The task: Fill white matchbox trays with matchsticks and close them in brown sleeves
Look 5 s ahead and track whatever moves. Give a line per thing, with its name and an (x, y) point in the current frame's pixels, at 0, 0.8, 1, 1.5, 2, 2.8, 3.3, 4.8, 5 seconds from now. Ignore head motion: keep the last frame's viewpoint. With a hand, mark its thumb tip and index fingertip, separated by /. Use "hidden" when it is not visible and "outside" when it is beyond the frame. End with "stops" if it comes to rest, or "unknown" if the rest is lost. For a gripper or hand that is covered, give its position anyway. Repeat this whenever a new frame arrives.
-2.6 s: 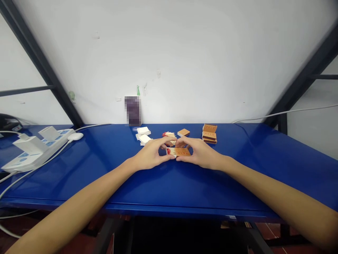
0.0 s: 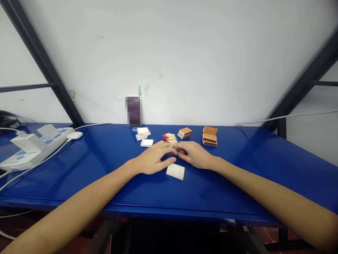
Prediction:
left hand: (175, 159)/(178, 158) (165, 151)/(170, 146) (166, 153)/(171, 148) (167, 155)/(172, 150) (167, 155)/(172, 147) (167, 155)/(173, 149) (167, 155)/(173, 151) (168, 156)/(169, 155) (168, 155)/(171, 156)
right hand: (177, 154)/(178, 155) (178, 153)/(174, 153) (177, 153)/(175, 153) (179, 153)/(179, 154) (181, 149)/(176, 148) (180, 150)/(178, 151) (180, 149)/(180, 151) (182, 149)/(177, 149) (184, 150)/(182, 150)

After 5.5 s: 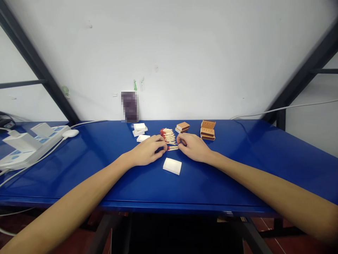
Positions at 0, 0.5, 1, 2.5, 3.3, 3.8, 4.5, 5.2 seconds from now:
left hand: (165, 151)/(167, 153) (165, 150)/(168, 152) (170, 175)/(169, 161) (163, 149)/(168, 143) (163, 149)/(167, 144) (163, 149)/(166, 146) (163, 150)/(165, 147) (163, 150)/(167, 144)
right hand: (181, 145)/(180, 146) (178, 146)/(178, 149) (176, 149)/(177, 150) (175, 144)/(177, 146) (177, 145)/(176, 146) stops

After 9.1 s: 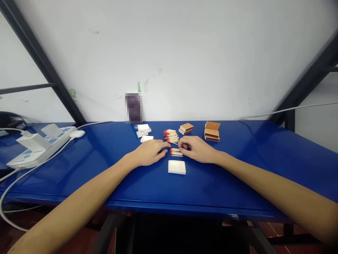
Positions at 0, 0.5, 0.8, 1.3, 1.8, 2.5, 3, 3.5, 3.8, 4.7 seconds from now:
right hand: (181, 149)/(182, 152) (181, 150)/(180, 153) (182, 144)/(177, 146) (179, 144)/(175, 145) (180, 144)/(175, 144) (179, 145)/(175, 142) (180, 144)/(174, 143) (179, 145)/(174, 143) (180, 145)/(175, 145) (180, 146)/(178, 147)

